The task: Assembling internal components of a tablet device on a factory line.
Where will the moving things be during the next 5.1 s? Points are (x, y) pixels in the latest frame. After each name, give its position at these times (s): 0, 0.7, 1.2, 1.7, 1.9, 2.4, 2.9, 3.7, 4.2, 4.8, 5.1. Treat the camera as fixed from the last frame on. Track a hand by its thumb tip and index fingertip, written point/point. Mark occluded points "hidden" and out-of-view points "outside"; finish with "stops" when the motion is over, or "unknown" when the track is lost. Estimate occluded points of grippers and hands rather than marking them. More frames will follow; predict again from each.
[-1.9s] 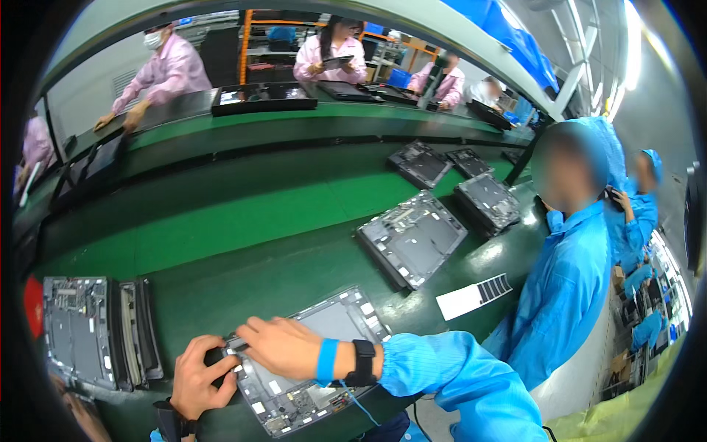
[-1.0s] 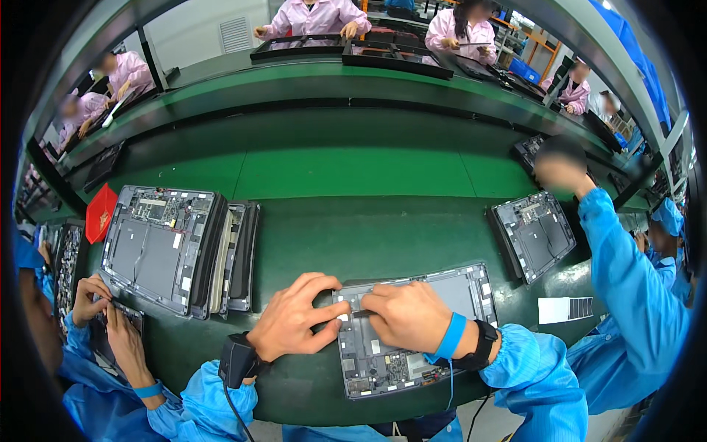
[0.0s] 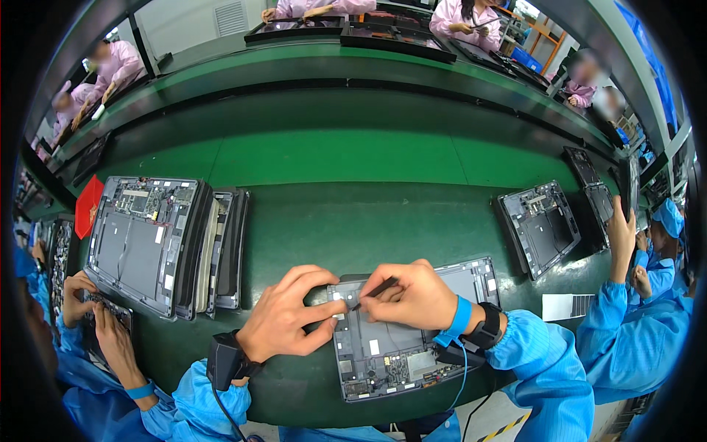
thin black pry tool: (376, 292) (377, 300) (382, 296) (381, 299) (385, 298) (389, 300) (382, 300) (385, 304) (389, 323) (393, 357) (410, 322)
left hand: (327, 319)/(341, 308) (327, 322)/(340, 310) (329, 319)/(343, 308) (339, 327)/(352, 313) (340, 324)/(352, 313) (341, 319)/(355, 309) (340, 322)/(350, 311) (338, 320)/(351, 310) (344, 316)/(353, 307) (341, 317)/(352, 307) (346, 329)/(357, 314)
right hand: (362, 306)/(362, 301) (368, 307)/(360, 301) (373, 305)/(366, 298) (371, 309)/(372, 303) (374, 307)/(375, 302) (374, 304)/(376, 301) (372, 308)/(372, 302) (371, 311)/(380, 310) (374, 326)/(384, 330) (378, 355)/(390, 359) (394, 327)/(399, 331)

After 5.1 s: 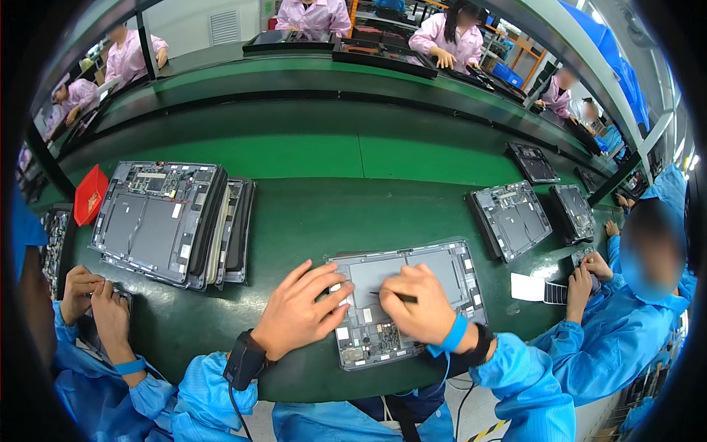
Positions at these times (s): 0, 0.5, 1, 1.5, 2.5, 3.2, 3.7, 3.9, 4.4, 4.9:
thin black pry tool: (398, 296) (387, 299) (389, 313) (384, 316) (394, 324) (411, 324) (404, 319) (403, 317) (398, 317) (492, 310)
left hand: (340, 306)/(350, 290) (342, 320)/(359, 308) (342, 328)/(357, 318) (342, 328)/(357, 317) (343, 338)/(360, 323) (349, 344)/(356, 325) (346, 345)/(353, 328) (345, 341)/(350, 329) (340, 340)/(346, 329) (355, 274)/(351, 248)
right hand: (383, 300)/(388, 306) (378, 311)/(387, 314) (375, 323)/(380, 325) (370, 320)/(377, 323) (377, 326)/(385, 328) (397, 328)/(400, 331) (393, 324)/(404, 328) (392, 322)/(402, 326) (386, 321)/(393, 325) (484, 292)/(468, 298)

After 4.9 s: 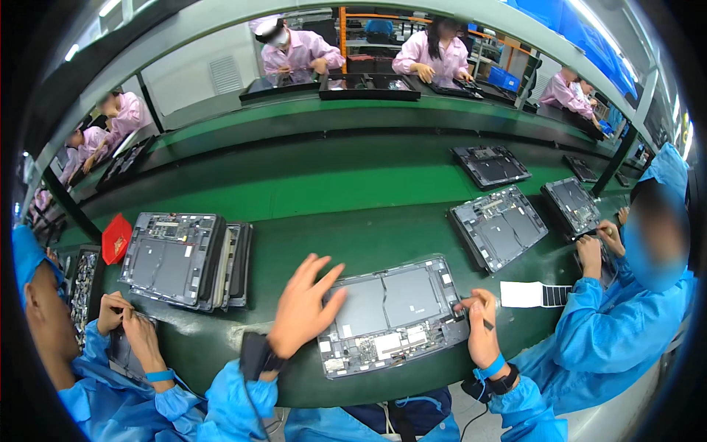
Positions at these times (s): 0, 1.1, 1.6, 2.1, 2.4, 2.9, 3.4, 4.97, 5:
open gray tablet chassis: (388, 316) (153, 258) (170, 258) stops
open gray tablet chassis: (498, 228) (498, 228) (498, 228) (486, 236) (431, 305) (400, 312) (405, 313) stops
thin black pry tool: (486, 323) hidden (511, 247) (507, 252) (474, 314) hidden hidden (492, 194) (492, 193)
left hand: (344, 296)/(340, 274) (131, 278)/(141, 276) (381, 259)/(375, 225) (444, 229)/(439, 245) (382, 366)/(390, 370) (449, 418)/(463, 399) (357, 353)/(353, 336) (373, 345)/(372, 329) (374, 342)/(372, 326)
right hand: (474, 305)/(462, 313) (509, 284)/(501, 271) (507, 256)/(513, 267) (500, 257)/(502, 259) (458, 318)/(456, 300) (481, 272)/(478, 281) (463, 291)/(471, 293) (480, 194)/(487, 201) (480, 190)/(490, 198)

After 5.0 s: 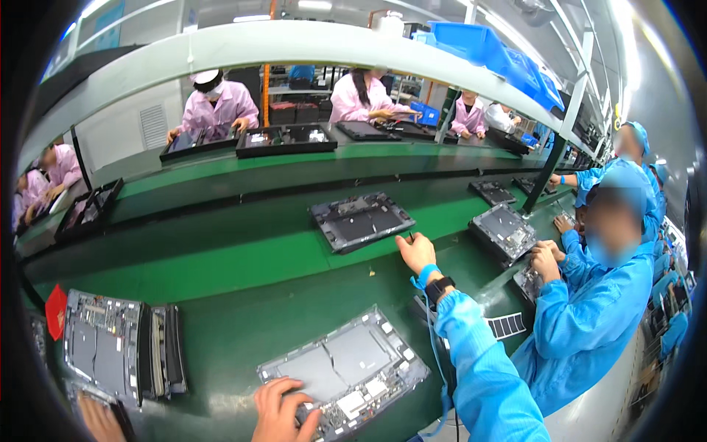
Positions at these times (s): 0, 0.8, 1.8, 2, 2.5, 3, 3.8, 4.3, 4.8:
open gray tablet chassis: (362, 221) (292, 241) (412, 266) stops
thin black pry tool: (411, 236) hidden (467, 260) (406, 347) (348, 407) (347, 400) (344, 390) (346, 391) (343, 399)
left hand: (315, 413)/(308, 399) (254, 257)/(240, 258) (295, 352)/(291, 336) (307, 418)/(301, 401) (314, 408)/(308, 403) (317, 412)/(313, 406) (288, 426)/(292, 416) (289, 422)/(295, 413) (293, 419)/(296, 412)
right hand: (397, 237)/(409, 242) (337, 243)/(345, 222) (460, 257)/(447, 269) (397, 341)/(384, 356) (340, 412)/(334, 404) (342, 409)/(337, 402) (339, 398)/(333, 396) (339, 400)/(337, 397) (335, 403)/(330, 400)

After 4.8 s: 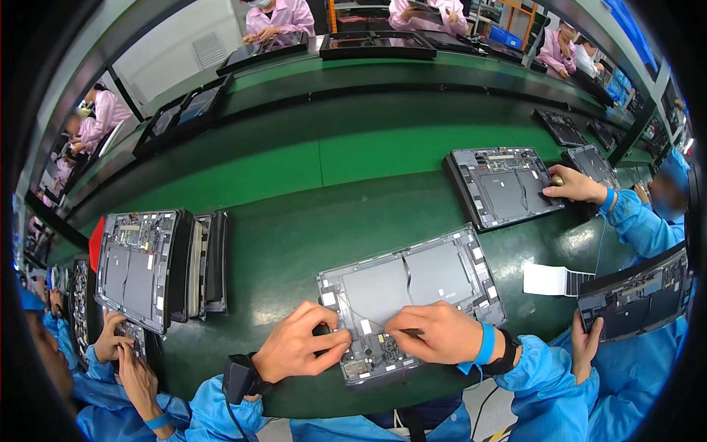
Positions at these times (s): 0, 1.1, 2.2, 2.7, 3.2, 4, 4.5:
open gray tablet chassis: (410, 306) (415, 307) (413, 308) (409, 308) (416, 311) (415, 310) (424, 309)
thin black pry tool: (407, 331) (410, 333) (406, 326) (408, 322) (382, 338) (387, 287) (353, 298)
left hand: (343, 347)/(348, 339) (347, 348)/(348, 341) (341, 351)/(345, 342) (334, 354)/(342, 347) (336, 354)/(347, 347) (317, 303)/(320, 287) (334, 312)/(336, 293)
right hand: (397, 335)/(392, 331) (397, 339)/(396, 329) (398, 333)/(396, 330) (396, 334)/(394, 327) (369, 346)/(364, 338) (373, 296)/(368, 289) (350, 304)/(368, 292)

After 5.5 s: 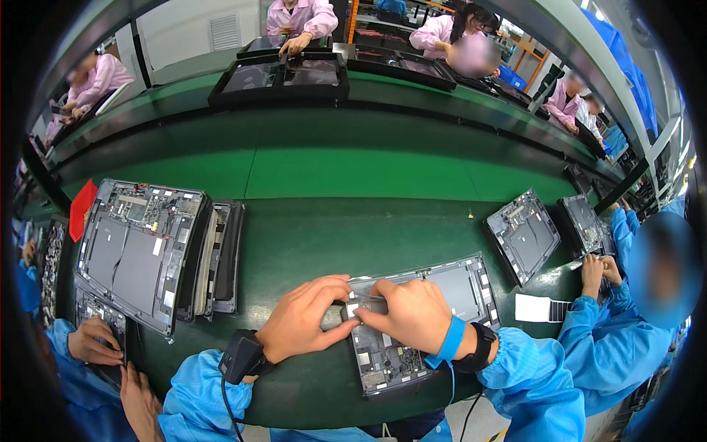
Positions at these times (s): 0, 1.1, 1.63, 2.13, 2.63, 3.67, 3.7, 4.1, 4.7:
thin black pry tool: (372, 298) (371, 283) (382, 284) (381, 299) (386, 303) (392, 301) (392, 303) (397, 298) (392, 307)
left hand: (352, 324)/(343, 300) (345, 315)/(357, 304) (338, 323)/(348, 312) (335, 323)/(347, 314) (338, 319)/(349, 311) (354, 329)/(360, 309) (355, 331)/(361, 310) (354, 326)/(358, 308) (346, 322)/(363, 307)
right hand: (366, 306)/(379, 300) (382, 285)/(394, 285) (369, 297)/(362, 290) (369, 307)/(365, 299) (373, 307)/(377, 305) (379, 309)/(383, 305) (378, 309)/(382, 306) (381, 302)/(386, 304) (378, 309)/(387, 308)

